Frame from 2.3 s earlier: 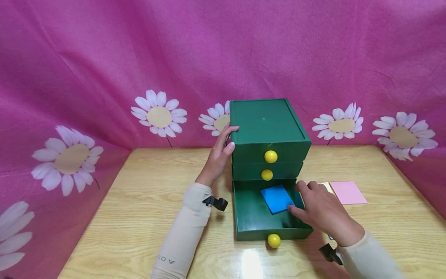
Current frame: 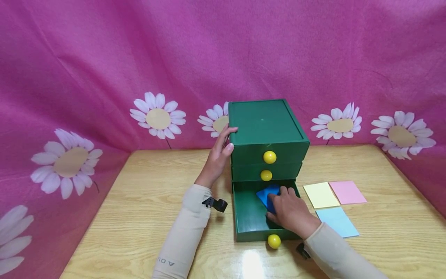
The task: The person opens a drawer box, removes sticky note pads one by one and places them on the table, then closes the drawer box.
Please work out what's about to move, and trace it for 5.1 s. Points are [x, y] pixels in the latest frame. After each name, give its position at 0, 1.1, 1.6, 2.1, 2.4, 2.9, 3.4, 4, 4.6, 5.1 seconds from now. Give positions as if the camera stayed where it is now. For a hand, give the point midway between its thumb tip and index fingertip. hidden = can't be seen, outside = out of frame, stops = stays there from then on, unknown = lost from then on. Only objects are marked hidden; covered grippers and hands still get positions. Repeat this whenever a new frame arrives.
bright blue sticky note pad: [270, 198] [267, 198] [267, 198] [267, 198] [268, 198] [268, 198] [267, 198] [273, 196] [282, 193] [292, 193]
right hand: [270, 204] [269, 201] [268, 202] [268, 202] [269, 202] [270, 200] [270, 197] [275, 195] [285, 193] [293, 194]

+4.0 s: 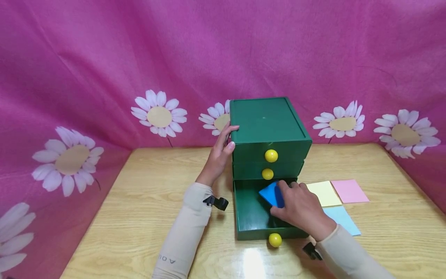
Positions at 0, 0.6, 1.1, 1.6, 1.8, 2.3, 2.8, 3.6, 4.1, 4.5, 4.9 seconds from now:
bright blue sticky note pad: [274, 195] [284, 193] [294, 193] [307, 195] [313, 195] [326, 196] [341, 198] [359, 206] [364, 210] [365, 213] [366, 215]
right hand: [277, 194] [286, 192] [295, 193] [306, 195] [312, 196] [324, 196] [338, 198] [355, 204] [359, 208] [359, 212] [358, 214]

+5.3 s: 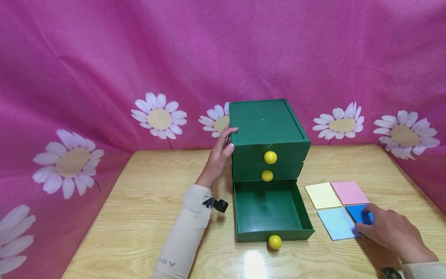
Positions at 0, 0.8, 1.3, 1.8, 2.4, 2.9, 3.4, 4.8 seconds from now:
bright blue sticky note pad: [362, 216] [362, 217] [365, 216] [365, 217] [372, 218] stops
right hand: [357, 216] [357, 219] [357, 218] [358, 219] [358, 217] [346, 209] [329, 211] [302, 228]

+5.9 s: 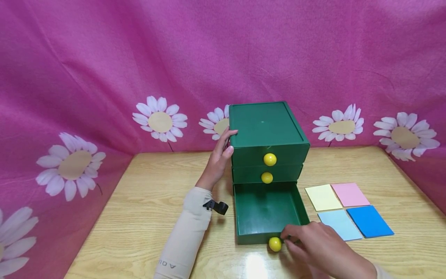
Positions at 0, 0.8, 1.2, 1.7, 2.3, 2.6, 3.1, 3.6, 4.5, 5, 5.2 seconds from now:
green drawer with yellow knob: [271, 215] [271, 215] [271, 216] [271, 215] [270, 213] [270, 212] [269, 209] [269, 207] [267, 200] [265, 196] [265, 196]
right hand: [284, 241] [278, 247] [278, 245] [274, 246] [271, 242] [270, 237] [268, 231] [269, 228] [266, 212] [264, 207] [264, 205]

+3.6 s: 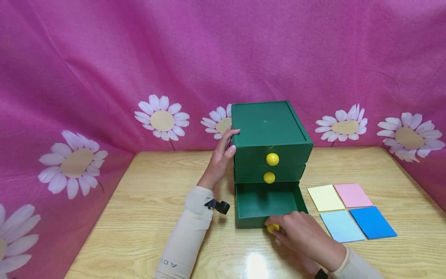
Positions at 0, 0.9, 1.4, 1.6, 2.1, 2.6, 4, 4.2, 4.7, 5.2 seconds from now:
green drawer with yellow knob: [271, 207] [269, 200] [267, 196] [267, 196] [266, 194] [266, 191] stops
right hand: [271, 228] [268, 212] [266, 208] [266, 205] [265, 199] [264, 196] [263, 192] stops

